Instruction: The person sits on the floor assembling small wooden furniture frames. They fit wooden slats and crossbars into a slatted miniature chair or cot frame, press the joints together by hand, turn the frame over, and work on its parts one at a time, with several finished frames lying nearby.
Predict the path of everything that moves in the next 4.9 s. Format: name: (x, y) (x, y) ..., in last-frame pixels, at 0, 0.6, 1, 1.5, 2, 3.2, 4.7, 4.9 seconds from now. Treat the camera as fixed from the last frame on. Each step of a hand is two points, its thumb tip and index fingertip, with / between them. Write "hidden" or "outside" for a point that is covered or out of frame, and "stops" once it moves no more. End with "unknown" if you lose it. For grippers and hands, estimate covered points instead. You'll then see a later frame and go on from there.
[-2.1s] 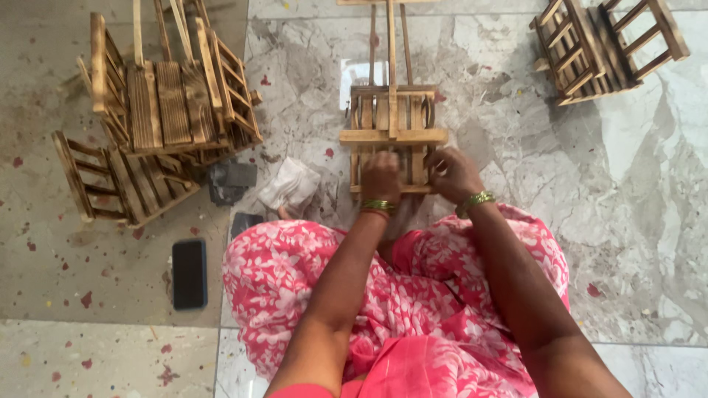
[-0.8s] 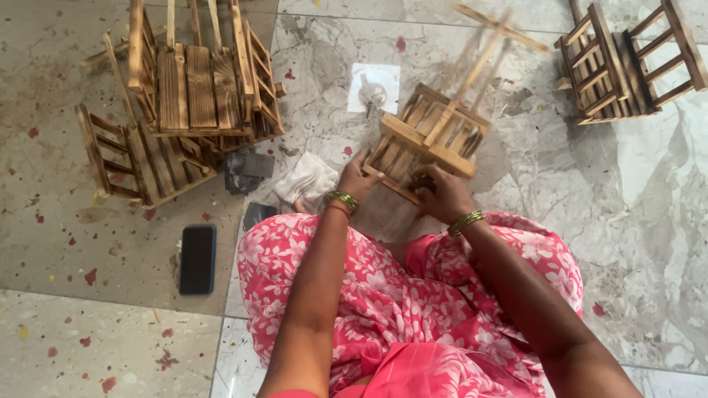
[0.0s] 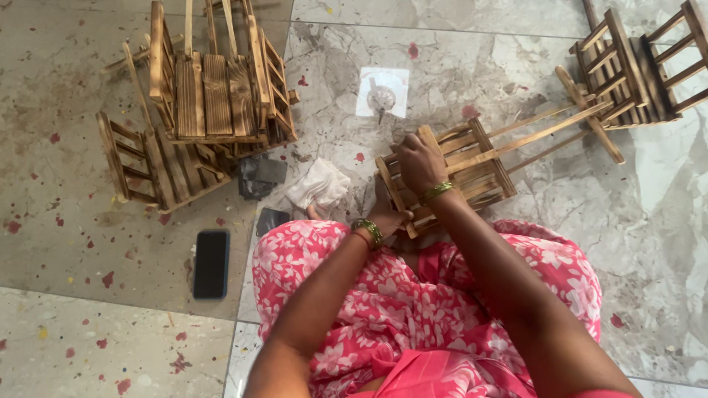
small dark piece of sandpaper: (397, 148) (402, 145) (404, 145) (406, 144) (408, 144) (398, 158) (399, 151) (405, 162)
left hand: (411, 213)/(379, 173) (419, 211)/(383, 159) (416, 205)/(387, 166) (404, 188)/(388, 161) (405, 188)/(387, 161) (401, 191)/(387, 164) (401, 186)/(385, 160) (405, 183)/(387, 156)
right hand: (400, 153)/(391, 150) (402, 149)/(393, 146) (411, 158)/(403, 158) (413, 151)/(411, 156) (411, 145)/(404, 146) (406, 168)/(398, 164) (401, 161)/(396, 156) (407, 167)/(403, 160)

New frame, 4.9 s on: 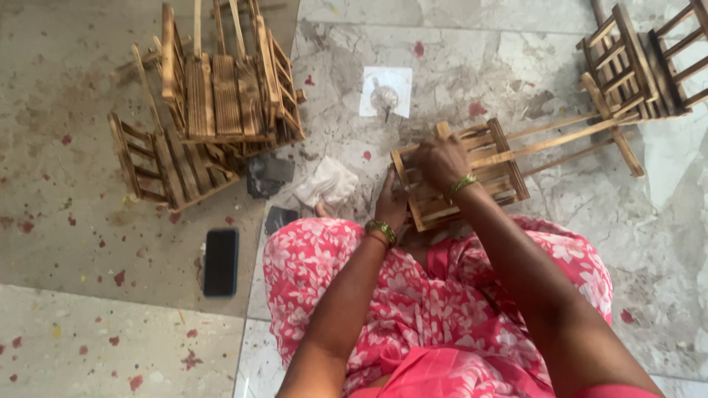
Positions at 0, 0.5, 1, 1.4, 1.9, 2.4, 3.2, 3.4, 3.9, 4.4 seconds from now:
small dark piece of sandpaper: (412, 160) (409, 140) (407, 151) (410, 156) (405, 158) (412, 154) hidden hidden hidden hidden
right hand: (413, 165)/(409, 159) (412, 141)/(408, 139) (408, 145)/(405, 147) (414, 151)/(410, 152) (412, 155)/(405, 155) (418, 156)/(414, 158) (418, 165)/(419, 166) (413, 163)/(413, 166) (414, 161)/(412, 163) (419, 161)/(416, 162)

